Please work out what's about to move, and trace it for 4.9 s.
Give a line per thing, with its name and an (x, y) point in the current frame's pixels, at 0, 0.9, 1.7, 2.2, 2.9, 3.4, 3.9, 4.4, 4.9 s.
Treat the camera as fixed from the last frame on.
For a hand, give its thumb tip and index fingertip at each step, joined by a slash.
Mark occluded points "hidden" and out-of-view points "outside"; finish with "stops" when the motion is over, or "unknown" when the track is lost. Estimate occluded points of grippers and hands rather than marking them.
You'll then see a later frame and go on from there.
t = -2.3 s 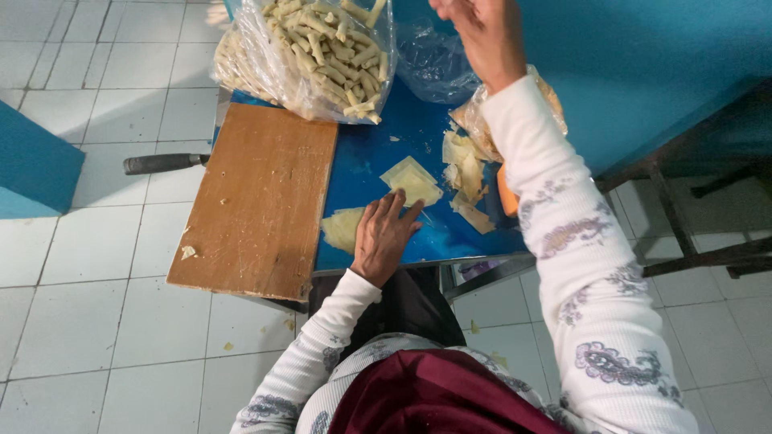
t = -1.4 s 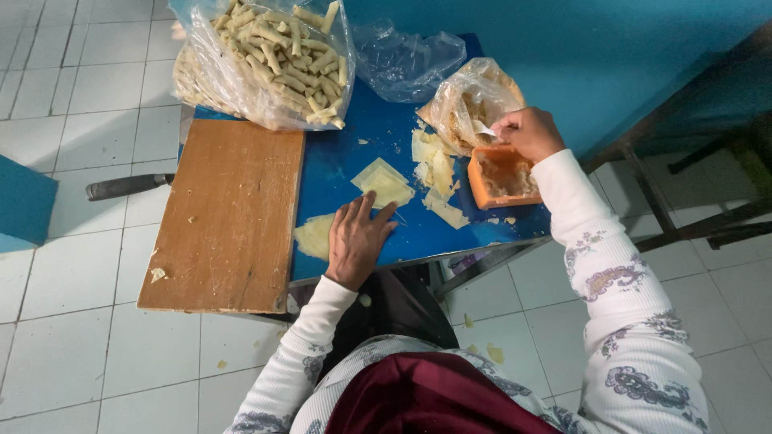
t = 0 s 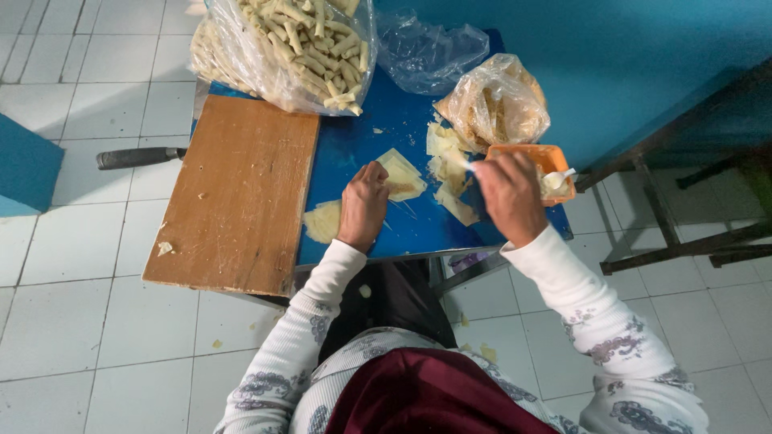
white plastic spoon: (462, 162) (504, 135) stops
yellow spring roll wrapper: (401, 180) (402, 179) (394, 187) (396, 176) (395, 176) (393, 175) (392, 164) (401, 152) hidden
left hand: (387, 188)/(381, 176) (387, 191)/(385, 176) (392, 198)/(388, 182) (376, 180)/(385, 176) (396, 182)/(388, 176) (389, 179)/(388, 172) (382, 181)/(373, 159) (383, 178)/(373, 165) (391, 172)/(387, 154)
right hand: (481, 174)/(479, 167) (416, 202)/(420, 183) (410, 196)/(403, 187) (404, 178)/(402, 172) (401, 179)/(400, 173) (405, 182)/(399, 174) (410, 170)/(394, 148) (404, 151)/(396, 135) (490, 62)/(485, 71)

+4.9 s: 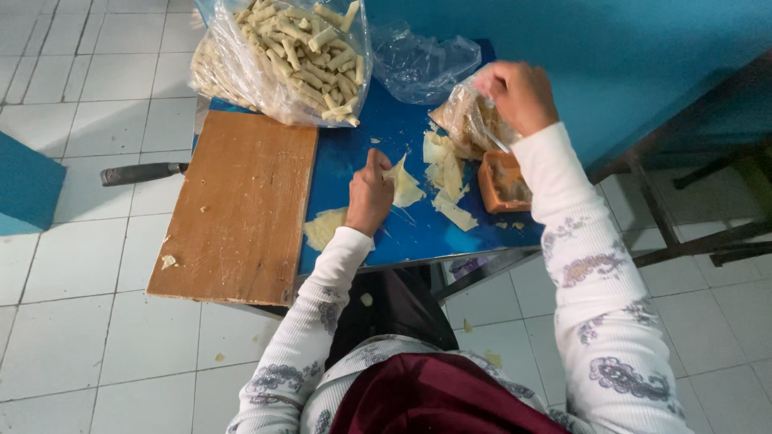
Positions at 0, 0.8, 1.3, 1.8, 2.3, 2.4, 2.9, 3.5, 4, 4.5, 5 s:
white plastic spoon: (498, 140) (494, 127) (508, 125) (416, 208) (415, 207) (415, 206) (504, 138) (496, 143) stops
yellow spring roll wrapper: (402, 183) (392, 200) stops
left hand: (388, 180)/(384, 163) (378, 217)/(364, 184) (375, 217)/(371, 209) (371, 213)/(369, 207) (374, 209)/(371, 202) (374, 209)/(372, 198) (392, 224)/(384, 200) (387, 218)/(386, 200) (387, 222)/(389, 196) (397, 233)/(391, 206) (387, 204)/(388, 202)
right hand: (481, 71)/(476, 81) (502, 126)/(501, 131) (528, 134)/(526, 135) (437, 202)/(434, 202) (433, 204)/(432, 202) (433, 204)/(431, 201) (520, 145)/(516, 142) (435, 229)/(426, 215) (420, 209)/(421, 204) (411, 218)/(406, 214) (404, 211)/(401, 204)

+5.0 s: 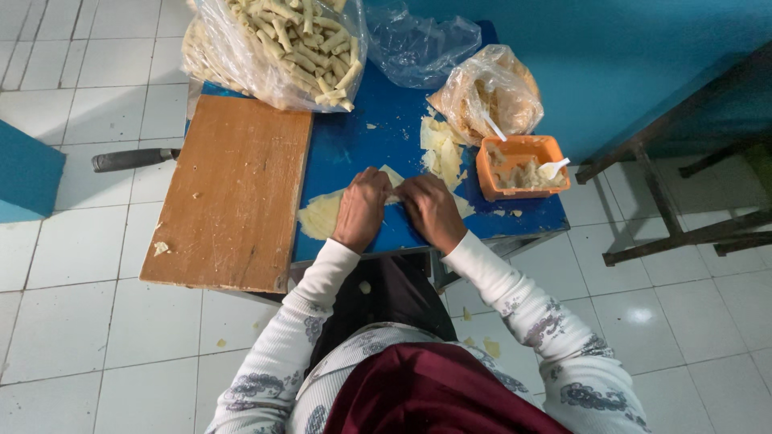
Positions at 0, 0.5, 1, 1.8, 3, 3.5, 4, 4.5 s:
white plastic spoon: (493, 127) (493, 127) (493, 127) (493, 127) (493, 127) (490, 119) (498, 113) (426, 175)
yellow spring roll wrapper: (393, 190) (391, 190) (390, 184) (388, 172) hidden hidden hidden hidden
left hand: (385, 190)/(386, 188) (386, 195)/(384, 191) (387, 192)/(384, 186) (381, 212)/(387, 194) (373, 189)/(366, 181) (397, 189)/(388, 187) (369, 208)/(362, 196) (366, 205)/(359, 189)
right hand: (402, 197)/(399, 191) (399, 196)/(399, 190) (397, 193)/(397, 187) (409, 175)/(387, 156) (489, 91)/(492, 94) (497, 113)/(493, 115) (509, 113)/(508, 110) (448, 176)/(446, 171)

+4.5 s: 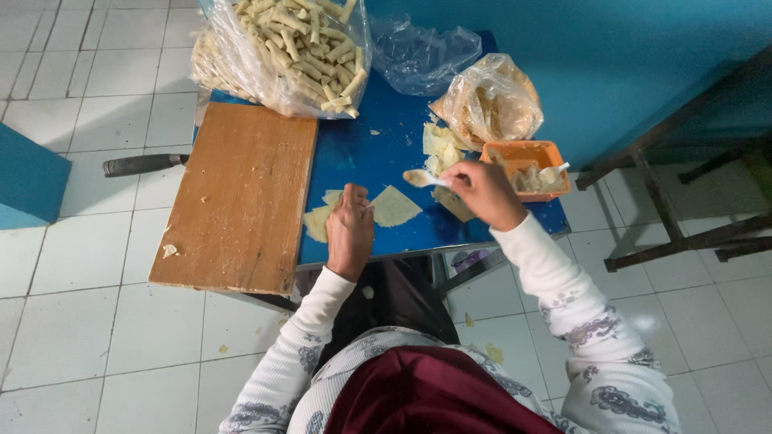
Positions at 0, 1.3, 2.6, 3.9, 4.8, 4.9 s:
white plastic spoon: (428, 178) (499, 123) stops
yellow spring roll wrapper: (394, 207) (395, 207) (387, 200) (382, 197) (362, 144) hidden
stack of yellow wrappers: (318, 221) (318, 221) (318, 221) (318, 221) (347, 218) (349, 218)
left hand: (369, 208)/(363, 192) (387, 220)/(382, 199) (385, 202)/(385, 202) (379, 202)/(383, 193) (338, 223)/(323, 203) (337, 222)/(320, 202)
right hand: (449, 180)/(447, 175) (422, 215)/(423, 202) (402, 203)/(400, 198) (404, 204)/(396, 194) (382, 145)/(377, 131) (356, 72)/(355, 57)

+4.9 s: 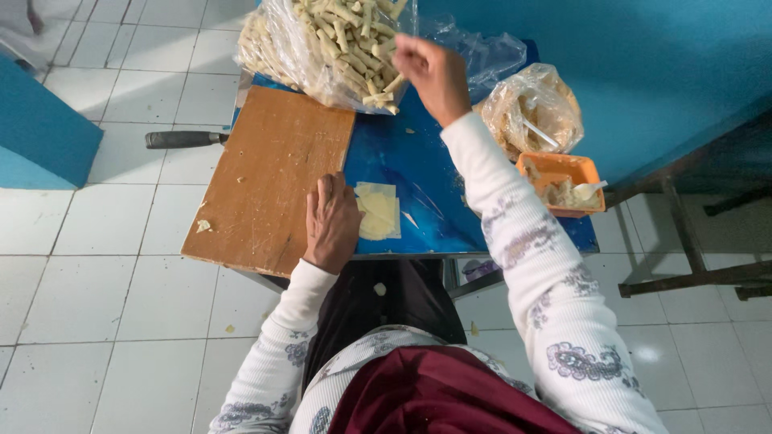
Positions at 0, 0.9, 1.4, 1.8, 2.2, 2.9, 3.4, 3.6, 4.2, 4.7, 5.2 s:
stack of yellow wrappers: (376, 212) (382, 218) (382, 253) (382, 256) (362, 251) (355, 245) (377, 230) (374, 216) (388, 227) (383, 232) (384, 231)
thin pale wrapper piece: hidden (422, 155) (419, 181) stops
yellow spring roll wrapper: hidden hidden hidden hidden hidden hidden hidden hidden (399, 212) (419, 186) (420, 190)
left hand: (361, 216)/(347, 194) (361, 213)/(365, 204) (367, 250)/(367, 240) (370, 253)/(366, 243) (347, 247)/(345, 236) (341, 242)/(339, 230) (365, 237)/(361, 218) (369, 226)/(364, 200) (378, 232)/(361, 195) (366, 235)/(356, 201) (369, 233)/(355, 200)
right hand: (398, 68)/(399, 53) (427, 160)/(426, 156) (356, 185)/(347, 169) (366, 125)/(365, 111) (373, 219)/(375, 203) (388, 213)/(376, 201) (433, 114)/(417, 79) (379, 197)/(373, 182) (409, 205)/(404, 206) (421, 195)/(420, 188) (392, 239)/(395, 217)

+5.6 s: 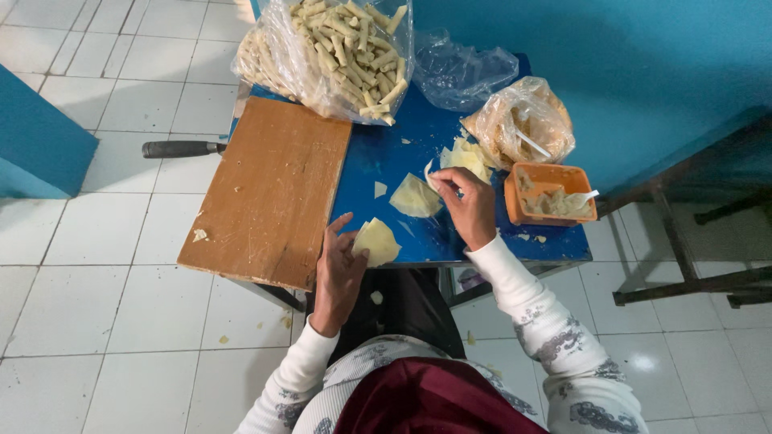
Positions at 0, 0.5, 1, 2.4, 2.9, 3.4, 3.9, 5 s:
stack of yellow wrappers: (376, 242) (379, 229) (384, 229) (385, 221) (386, 226) (379, 234) (380, 236) (422, 237)
yellow spring roll wrapper: (431, 177) (416, 203) (418, 198) hidden hidden hidden hidden hidden
yellow spring roll wrapper: hidden hidden hidden hidden hidden (434, 200) (419, 219) (418, 212)
left hand: (364, 254)/(349, 217) (372, 248)/(352, 204) (383, 237)/(360, 200) (381, 232)/(361, 196) (393, 235)/(369, 198) (372, 240)/(363, 211) (371, 234)/(360, 226) (421, 248)/(419, 224)
right hand: (434, 187)/(434, 183) (415, 225)/(414, 210) (409, 225)/(410, 223) (398, 230)/(397, 223) (407, 229)/(401, 228) (447, 197)/(445, 196) (422, 240)/(417, 226) (427, 226)/(437, 217)

